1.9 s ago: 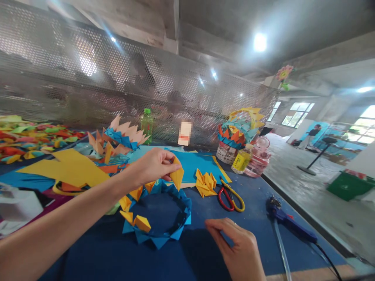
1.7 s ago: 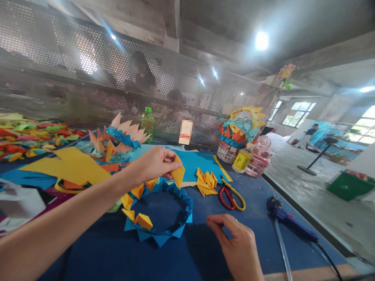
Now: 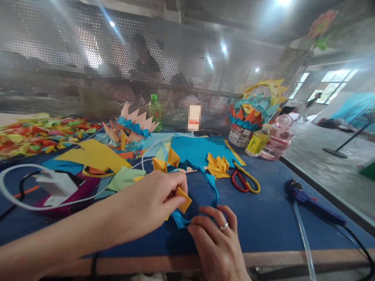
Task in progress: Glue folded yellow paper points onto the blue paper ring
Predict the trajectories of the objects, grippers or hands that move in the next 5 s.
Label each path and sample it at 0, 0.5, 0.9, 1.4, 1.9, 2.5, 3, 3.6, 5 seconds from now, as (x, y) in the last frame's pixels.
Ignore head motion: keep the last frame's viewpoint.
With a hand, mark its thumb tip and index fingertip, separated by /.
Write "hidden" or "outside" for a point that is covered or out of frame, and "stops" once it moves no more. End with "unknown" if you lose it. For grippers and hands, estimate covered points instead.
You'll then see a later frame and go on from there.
blue paper ring: (186, 195) (188, 194) (188, 192) (185, 192) (185, 193) (185, 193) (184, 193) (183, 194) (180, 190)
left hand: (184, 198)/(179, 204) (188, 200)/(183, 208) (187, 201)/(182, 209) (189, 203)/(184, 208) (189, 203)/(185, 210) (175, 209)/(189, 211) (183, 205)/(192, 207) (179, 204)/(189, 205) (174, 206)/(188, 206)
right hand: (196, 231)/(189, 233) (196, 226)/(190, 234) (193, 218)/(190, 221) (191, 213)/(193, 220) (193, 213)/(193, 218) (193, 212)/(193, 220) (192, 214)/(192, 214) (192, 214)/(190, 220) (177, 214)/(188, 214)

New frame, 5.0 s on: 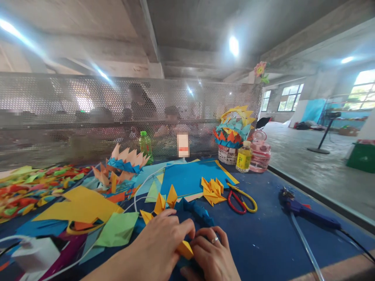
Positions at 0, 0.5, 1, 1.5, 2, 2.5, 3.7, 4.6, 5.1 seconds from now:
blue paper ring: (179, 228) (179, 227) (177, 230) (180, 221) (183, 221) (187, 224) stops
folded yellow paper point: (185, 249) (185, 249) (183, 250) (177, 239) (172, 234) (171, 230) stops
folded yellow paper point: hidden hidden hidden hidden hidden (217, 195) (219, 220) (214, 209) (216, 207)
left hand: (174, 251)/(189, 247) (172, 251)/(187, 248) (168, 251)/(184, 251) (159, 234)/(175, 241) (162, 242)/(177, 239) (213, 195)/(212, 192) (216, 214)/(211, 216) (222, 209)/(216, 214) (222, 210)/(218, 212)
right hand: (178, 260)/(190, 257) (176, 259)/(189, 257) (205, 263)/(194, 242) (207, 234)/(205, 238) (213, 237)/(210, 226) (245, 245)/(241, 248) (229, 220)/(218, 209) (214, 224)/(209, 219) (222, 220)/(220, 222)

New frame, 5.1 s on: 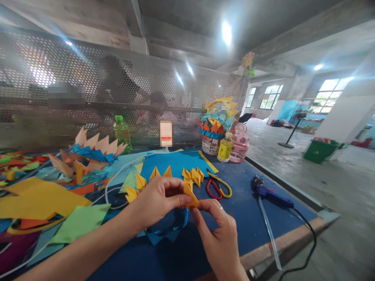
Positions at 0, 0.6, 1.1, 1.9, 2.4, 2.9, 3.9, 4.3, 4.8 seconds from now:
folded yellow paper point: (190, 197) (189, 198) (183, 201) (181, 197) (166, 184) (162, 181) stops
blue hot glue gun: (269, 194) (269, 194) (269, 194) (269, 194) (264, 192) (249, 197) (186, 218) (185, 219) (183, 220)
left hand: (196, 199)/(192, 201) (192, 204)/(185, 206) (192, 205)/(190, 209) (188, 194)/(185, 194) (175, 178)/(169, 183) (168, 172)/(164, 179) (166, 177)/(164, 187) (166, 177)/(166, 186) (166, 175)/(167, 184)
right hand: (196, 208)/(194, 210) (191, 209)/(188, 215) (187, 214)/(185, 218) (248, 196)/(242, 193) (270, 195)/(268, 187) unknown

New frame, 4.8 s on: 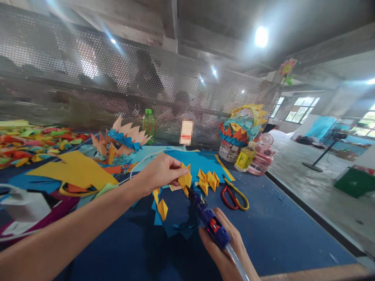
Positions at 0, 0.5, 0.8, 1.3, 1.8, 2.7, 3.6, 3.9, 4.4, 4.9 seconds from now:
folded yellow paper point: (185, 178) (184, 177) (183, 176) (182, 174) (181, 173) (181, 185) (181, 199) (184, 211) (186, 214) (186, 214)
blue hot glue gun: (209, 219) (209, 220) (208, 220) (209, 221) (232, 222) (292, 215) (285, 212) stops
left hand: (190, 171)/(190, 180) (188, 169)/(188, 177) (188, 168)/(186, 175) (186, 165)/(188, 172) (185, 163)/(186, 170) (188, 176)/(185, 186) (186, 190)/(183, 201) (187, 204)/(185, 220) (184, 211)/(183, 228) (185, 212)/(181, 228)
right hand: (206, 224)/(206, 233) (204, 226)/(205, 233) (204, 227)/(204, 234) (204, 227)/(205, 235) (230, 228)/(228, 221) (297, 219)/(297, 212) (183, 225)/(181, 236) (185, 229)/(182, 243) (187, 232)/(184, 248) (189, 234)/(184, 249)

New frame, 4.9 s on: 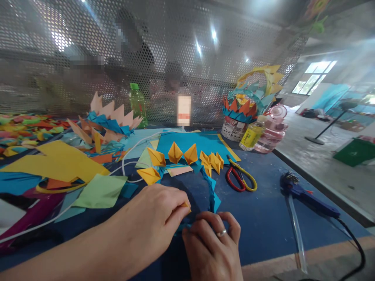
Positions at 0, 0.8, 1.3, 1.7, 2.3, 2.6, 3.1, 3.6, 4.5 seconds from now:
blue paper ring: (183, 195) (179, 196) (179, 196) (179, 196) (179, 196) (179, 197) (178, 197) (179, 197) (175, 187)
folded yellow paper point: (186, 206) (183, 207) (183, 208) (183, 210) (182, 211) (178, 217) (179, 215) (179, 216) (168, 207)
left hand: (185, 205)/(182, 222) (186, 203)/(176, 219) (184, 205)/(176, 220) (185, 207)/(180, 221) (186, 214)/(191, 216) (171, 220)/(197, 204) (170, 213)/(177, 215) (172, 214)/(172, 220) (161, 203)/(162, 212)
right hand: (191, 231)/(186, 242) (185, 220)/(185, 228) (185, 219)/(184, 230) (186, 217)/(185, 228) (185, 218)/(185, 228) (186, 220)/(184, 218) (187, 221)/(182, 224) (186, 222)/(181, 225) (176, 212)/(173, 215)

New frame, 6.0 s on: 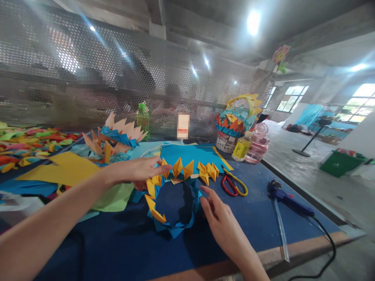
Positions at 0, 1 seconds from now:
blue paper ring: (175, 203) (172, 192)
left hand: (172, 171)/(163, 169) (162, 158)/(156, 154)

